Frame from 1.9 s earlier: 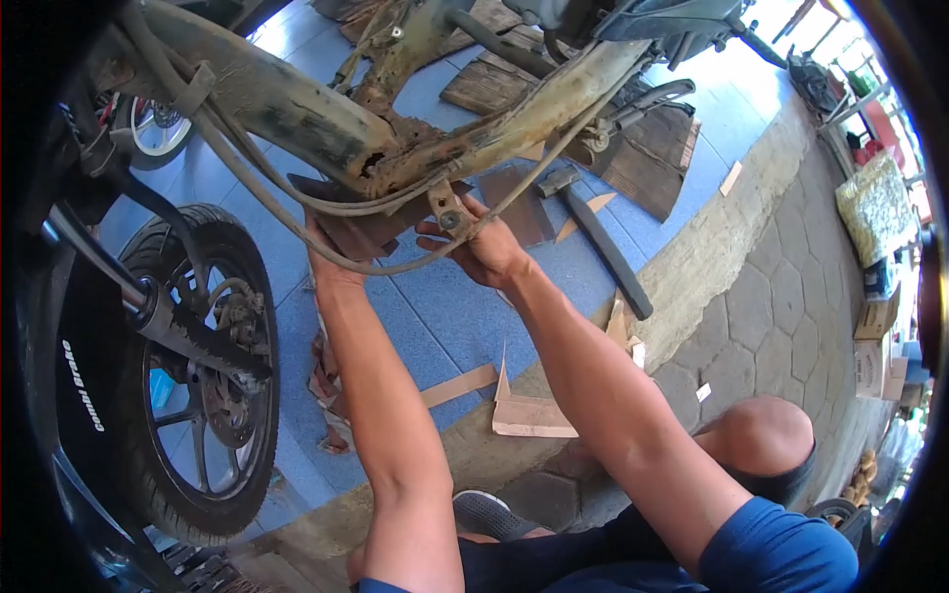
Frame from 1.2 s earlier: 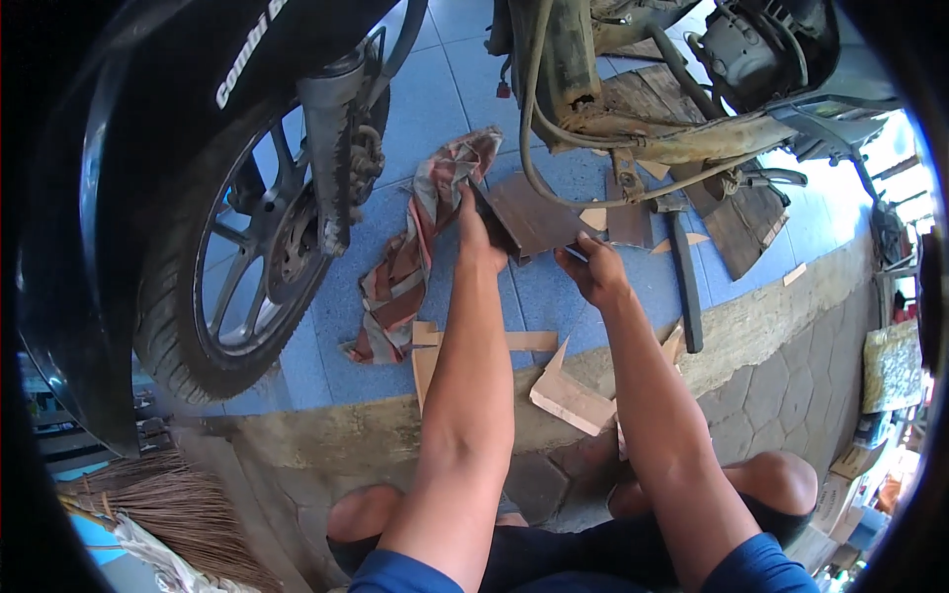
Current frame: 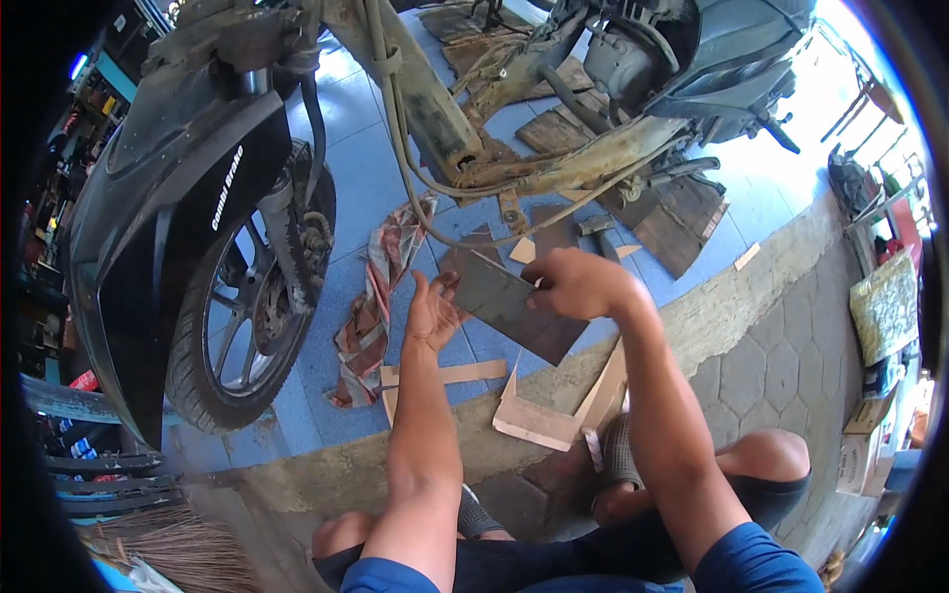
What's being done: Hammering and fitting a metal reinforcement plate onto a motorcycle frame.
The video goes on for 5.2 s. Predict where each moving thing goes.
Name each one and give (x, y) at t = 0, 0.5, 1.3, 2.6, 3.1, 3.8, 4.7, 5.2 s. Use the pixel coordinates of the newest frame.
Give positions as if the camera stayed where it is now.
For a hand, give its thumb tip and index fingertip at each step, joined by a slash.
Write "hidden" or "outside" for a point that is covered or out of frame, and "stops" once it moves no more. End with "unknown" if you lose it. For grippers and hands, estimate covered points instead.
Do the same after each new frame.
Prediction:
large dark bent metal plate: (512, 304) (524, 85) (483, 132) (507, 150) (499, 152) (519, 119) (511, 145) (495, 139)
left hand: (421, 271)/(454, 275) (438, 286)/(431, 292) (447, 299)/(430, 302) (442, 308)/(424, 313) (427, 325)/(417, 329) (449, 301)/(430, 306) stops
right hand: (534, 300)/(531, 281) (555, 104)/(553, 101) (495, 143)/(500, 142) (494, 135)/(505, 145) (483, 130)/(499, 141) (545, 107)/(525, 100) (540, 144)/(521, 143) (516, 144)/(512, 134)

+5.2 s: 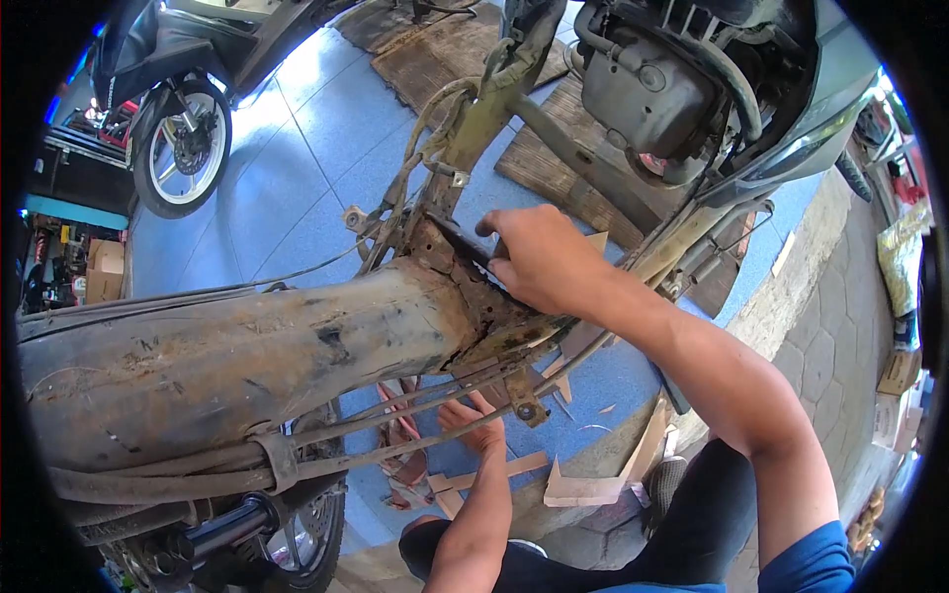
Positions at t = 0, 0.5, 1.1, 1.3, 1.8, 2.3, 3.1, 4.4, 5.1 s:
large dark bent metal plate: (472, 252) (480, 260) (483, 263) (474, 259) (477, 244) (507, 230) (538, 233) (535, 234) (529, 229)
narrow angled metal plate: (581, 339) (581, 339) (581, 339) (581, 339) (581, 339) (531, 381) (397, 342) (404, 346) (416, 369)
left hand: (470, 387)/(453, 396) (470, 390)/(450, 396) (470, 391)/(449, 397) (467, 386)/(448, 392) (582, 327)/(542, 323) (534, 366)/(531, 357) (443, 337)/(423, 310) (411, 337)/(401, 280) (417, 337)/(397, 288)
right hand: (503, 256)/(493, 231) (495, 260)/(493, 243) (485, 265)/(485, 246) (482, 265)/(479, 243) (482, 250)/(481, 230) (493, 235)/(491, 213) (500, 224)/(496, 206) stops

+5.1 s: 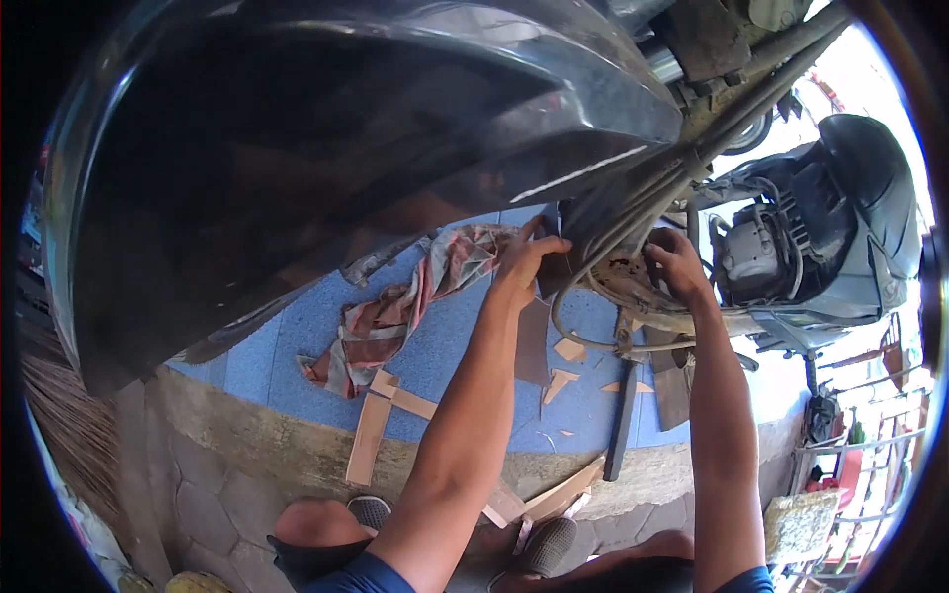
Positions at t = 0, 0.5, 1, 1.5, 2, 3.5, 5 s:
large dark bent metal plate: (652, 264) (652, 266) (642, 254) (638, 244) stops
narrow angled metal plate: (553, 259) (568, 255) (575, 270) (589, 264) (514, 289) (514, 318) (522, 274)
left hand: (568, 245)/(552, 215) (581, 244)/(568, 211) (567, 242)/(558, 209) (569, 241)/(567, 210) (489, 289)/(480, 251) (476, 310)/(489, 299) (500, 250)/(513, 234)

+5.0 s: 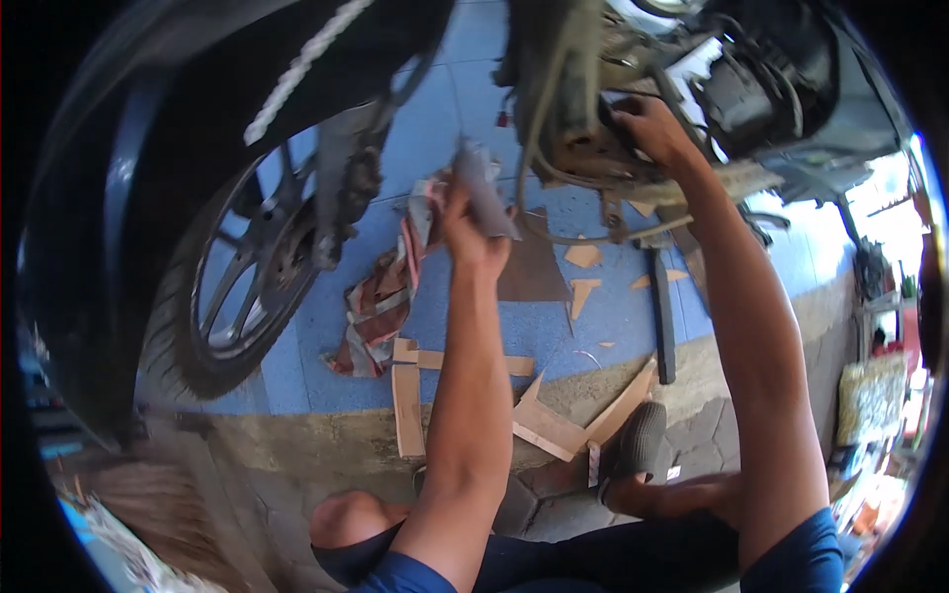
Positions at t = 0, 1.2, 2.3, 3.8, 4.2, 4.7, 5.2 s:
large dark bent metal plate: (618, 130) (645, 141) (612, 119) (613, 119) (614, 119) (606, 117) (600, 122)
narrow angled metal plate: (483, 193) (543, 153) (545, 183) (542, 180) (543, 182) (537, 181) (553, 194)
left hand: (468, 178)/(479, 158) (549, 138)/(534, 117) (535, 162)/(533, 141) (531, 140)/(521, 115) (531, 140)/(523, 115) (518, 135)/(515, 121) (495, 153)/(512, 140)

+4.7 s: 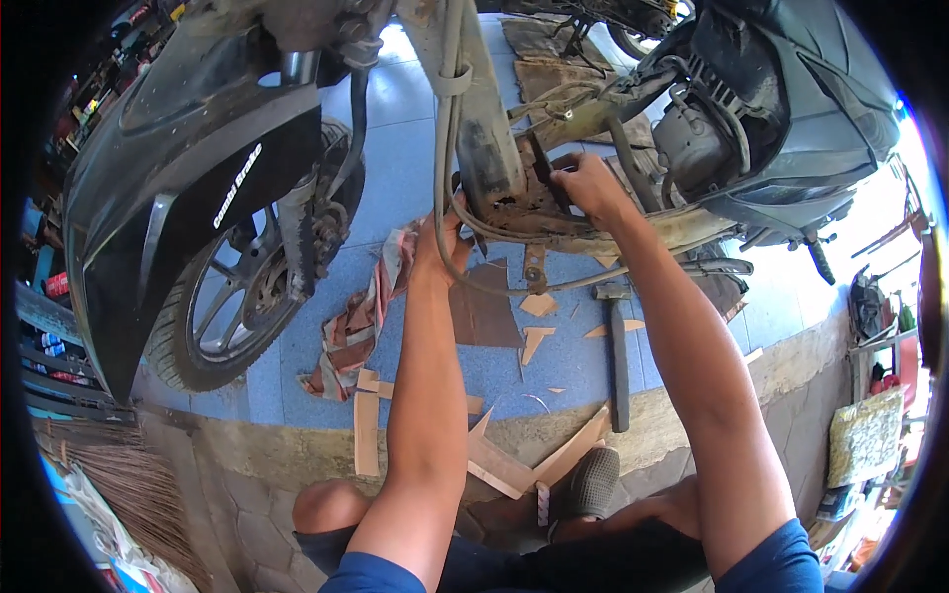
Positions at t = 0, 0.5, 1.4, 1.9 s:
large dark bent metal plate: (547, 172) (536, 178) (536, 184) (527, 195)
narrow angled metal plate: (476, 236) (484, 248) (503, 279) (503, 279)
left hand: (456, 194)/(460, 181) (436, 211)/(455, 199) (547, 202)/(556, 192) (513, 168)/(537, 164)
right hand: (551, 177)/(551, 173) (542, 175)/(546, 182) (555, 192)/(529, 184) (545, 182)/(538, 190)

